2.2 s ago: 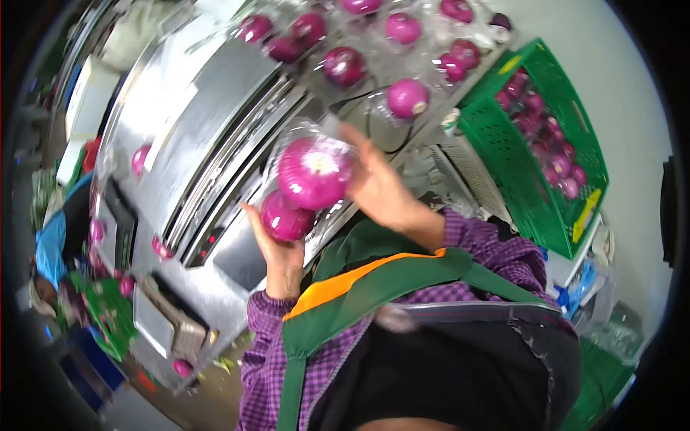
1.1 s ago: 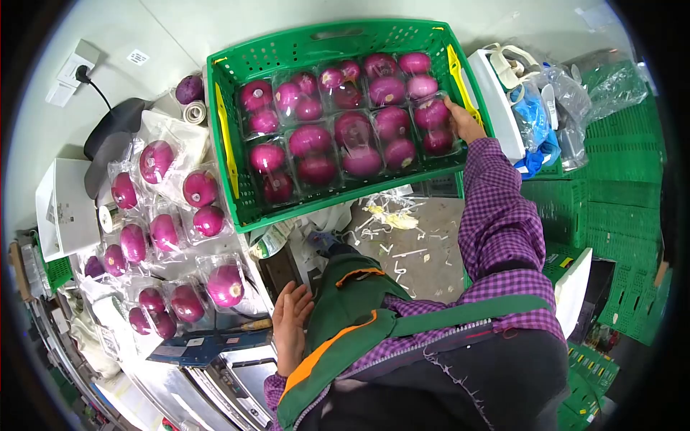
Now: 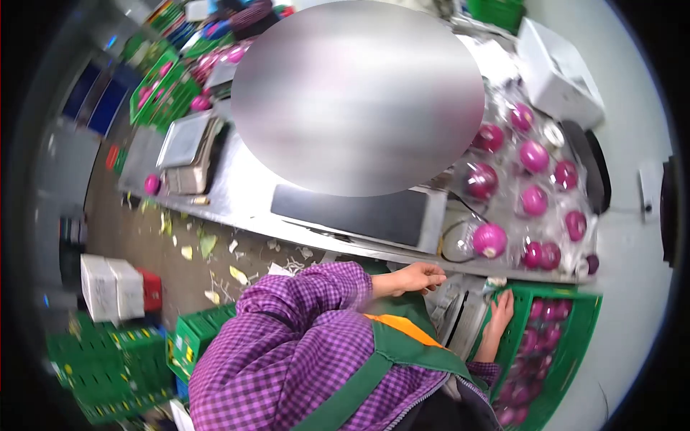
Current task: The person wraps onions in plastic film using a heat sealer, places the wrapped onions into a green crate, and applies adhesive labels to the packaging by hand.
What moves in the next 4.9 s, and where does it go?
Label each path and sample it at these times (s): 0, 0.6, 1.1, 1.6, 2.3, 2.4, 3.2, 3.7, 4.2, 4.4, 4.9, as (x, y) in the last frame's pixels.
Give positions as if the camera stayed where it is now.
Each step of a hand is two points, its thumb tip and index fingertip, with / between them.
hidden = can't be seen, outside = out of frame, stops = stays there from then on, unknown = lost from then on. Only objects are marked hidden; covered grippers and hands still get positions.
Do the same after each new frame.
strip of labels on backing paper: (493, 286) (491, 285) (424, 303) (501, 338) (493, 387) (489, 388) (472, 381) (463, 375) (483, 380) (465, 363) (472, 403)
green and white label: hidden hidden hidden hidden hidden hidden hidden hidden hidden (524, 376) (521, 342)
left hand: (444, 278)/(443, 277) (391, 307)/(394, 304) (403, 323)/(409, 326) (516, 360)/(531, 339) (498, 395)/(502, 386) (500, 378)/(501, 378) (486, 371)/(481, 385) (469, 373)/(469, 377) (484, 369)/(485, 368) (468, 352)/(472, 350) (481, 402)/(479, 404)
right hand: (505, 293)/(508, 287) (497, 285)/(494, 288) (426, 322)/(428, 316) (440, 407)/(456, 375) (497, 402)/(504, 393) (496, 403)/(500, 397) (532, 306)/(540, 296) (532, 340)/(538, 328) (495, 401)/(498, 398) (535, 374)/(537, 372) (525, 348)/(535, 335)

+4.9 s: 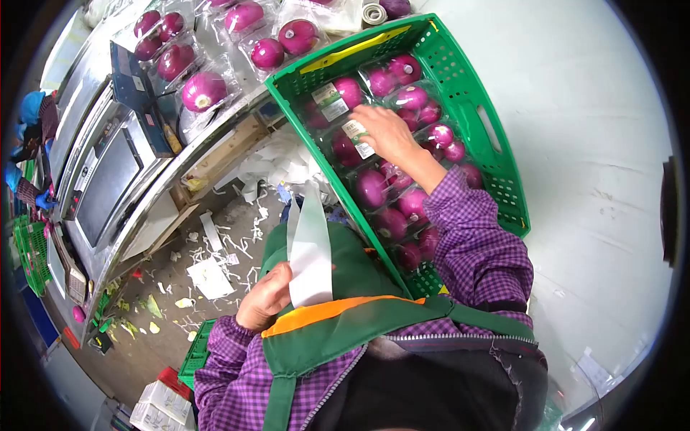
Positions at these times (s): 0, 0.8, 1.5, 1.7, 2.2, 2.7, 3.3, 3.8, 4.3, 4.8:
strip of labels on backing paper: (309, 264) (328, 256) (329, 300) (326, 284) (343, 276) (345, 302) (346, 291) (309, 287) (355, 303) (366, 284)
green and white label: hidden (339, 279) (389, 176) stops
green and white label: hidden hidden hidden hidden (356, 301) (409, 219) stops
green and white label: hidden hidden hidden hidden hidden hidden (356, 311) (435, 263) (423, 255) (430, 255)
left hand: (293, 260)/(322, 259) (309, 238)/(329, 237) (318, 308)/(340, 299) (324, 296)/(331, 293) (319, 261)/(331, 257) (318, 298)/(342, 286) (335, 281)/(348, 281) (286, 275)/(303, 259) (359, 325)/(363, 320) (356, 279)/(367, 277)
right hand: (365, 139)/(357, 116) (361, 280)/(355, 275) (396, 183)/(393, 160) (398, 193)/(392, 171) (371, 299)/(367, 294) (410, 220)/(412, 201) (365, 313)/(361, 306) (433, 256)/(432, 247) (431, 257)/(428, 245) (382, 314)/(378, 306)

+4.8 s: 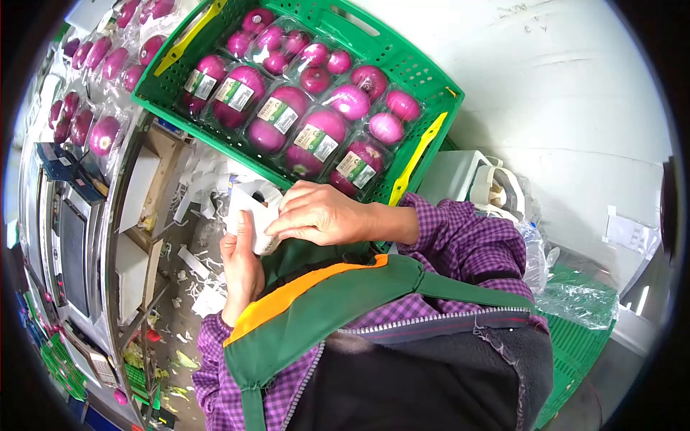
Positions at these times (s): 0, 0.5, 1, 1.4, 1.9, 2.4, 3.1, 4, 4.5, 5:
strip of labels on backing paper: (253, 215) (246, 244) (254, 233) (251, 213) (248, 211) (260, 236) (244, 196) (242, 222) (211, 192) (190, 211)
green and white label: (270, 242) (400, 113) stops
green and white label: hidden hidden hidden hidden hidden hidden (262, 225) (319, 64) stops
green and white label: hidden hidden hidden hidden hidden hidden hidden hidden (232, 213) (267, 64)
left hand: (244, 216)/(260, 210) (209, 237)/(243, 236) (248, 228)/(263, 225) (231, 211)/(249, 204) (220, 202)/(235, 193) (229, 232)/(273, 242) (219, 193)/(239, 186) (240, 250)/(264, 237) (199, 185)/(224, 181) (149, 209)/(168, 200)
right hand: (287, 243)/(273, 234) (396, 107)/(390, 97) (403, 113)/(388, 102) (386, 121)/(380, 112) (291, 218)/(278, 213) (359, 84)/(353, 68) (275, 222)/(259, 208) (328, 65)/(312, 47) (245, 204)/(228, 197) (265, 50)/(261, 43)

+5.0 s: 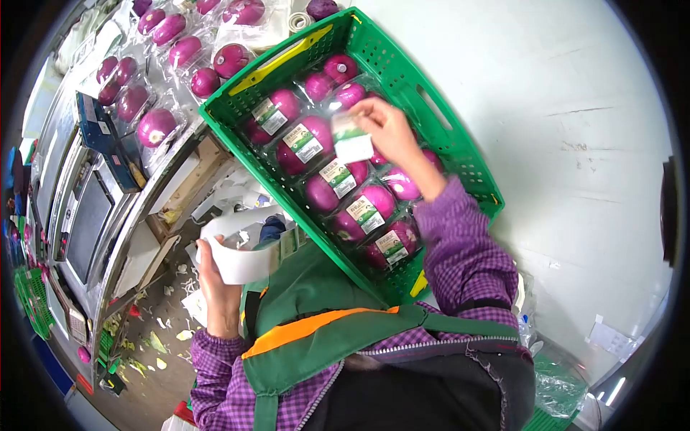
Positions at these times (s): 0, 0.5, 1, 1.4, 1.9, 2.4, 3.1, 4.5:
strip of labels on backing paper: (243, 256) (267, 265) (245, 228) (211, 213) (234, 237) (210, 238) (116, 205) (137, 163)
green and white label: (351, 138) (355, 104) stops
green and white label: hidden hidden (262, 254) (312, 98) (325, 70) stops
green and white label: hidden hidden hidden hidden hidden (236, 256) (145, 130) (148, 127)
left hand: (200, 242)/(221, 237) (256, 286)/(285, 287) (230, 221)/(252, 218) (163, 217)/(184, 208) (220, 268)/(245, 266) (193, 232)/(211, 230) (105, 198)/(118, 185) (112, 162)/(123, 155)
right hand: (354, 124)/(352, 114) (361, 110)/(351, 88) (274, 254)/(257, 243) (312, 80)/(308, 73) (334, 70)/(322, 53) (238, 246)/(225, 241) (135, 121)/(138, 111) (171, 58)/(167, 59)

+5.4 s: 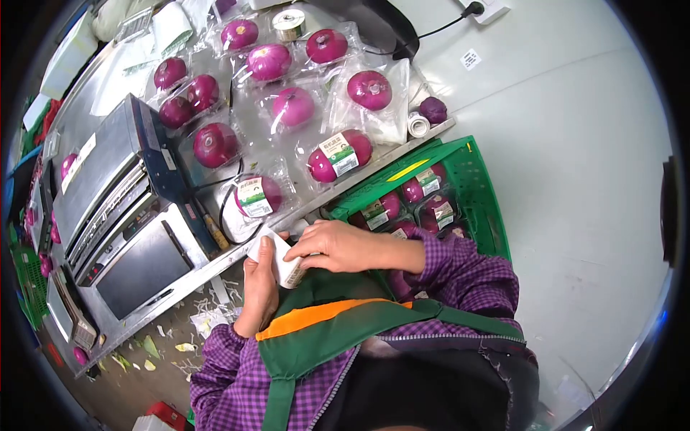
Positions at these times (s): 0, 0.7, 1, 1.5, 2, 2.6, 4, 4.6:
strip of labels on backing paper: (277, 256) (261, 261) (288, 263) (260, 252) (218, 260) (244, 272) (201, 284) (239, 279)
green and white label: (293, 275) (380, 84) (373, 86) stops
green and white label: hidden hidden hidden (279, 268) (290, 105) stops
left hand: (263, 238)/(285, 235) (236, 235)/(265, 244) (277, 277)/(304, 274) (246, 238)/(268, 235) (188, 245)/(212, 241) (253, 276)/(267, 278) (194, 306)/(227, 293) (236, 287)/(254, 288)
right hand: (306, 269)/(288, 257) (380, 79)/(389, 71) (372, 96)/(376, 70) (288, 265)/(276, 256) (286, 96)/(287, 84) (286, 107)/(279, 88) (197, 150)/(190, 128) (272, 106)/(272, 84)

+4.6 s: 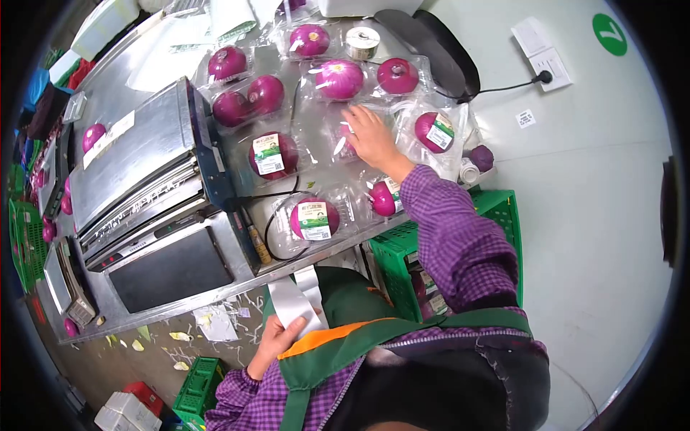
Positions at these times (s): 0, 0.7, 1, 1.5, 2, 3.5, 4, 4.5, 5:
strip of labels on backing paper: (294, 304) (315, 281) (292, 271) (310, 269) (301, 269) (286, 256) (265, 249) (242, 272) (247, 274)
green and white label: hidden hidden (406, 87) (402, 79) (400, 73) stops
green and white label: hidden hidden hidden hidden (316, 283) (338, 73) stops
green and white label: hidden hidden hidden hidden hidden (302, 266) (257, 159) (235, 91) (234, 97)
left hand: (292, 312)/(308, 313) (292, 267)/(305, 263) (252, 258)/(260, 255) (306, 278)/(322, 287) (278, 254)/(299, 253) (269, 239)/(290, 238) (250, 241)/(269, 238) (233, 267)/(249, 270) (249, 289)/(280, 281)
right hand: (346, 130)/(349, 107) (352, 288)/(343, 281) (412, 76)/(414, 69) (385, 63)/(387, 53) (332, 278)/(308, 265) (318, 261)/(299, 252) (298, 258)/(285, 255) (234, 85)/(237, 73) (238, 110)/(228, 89)

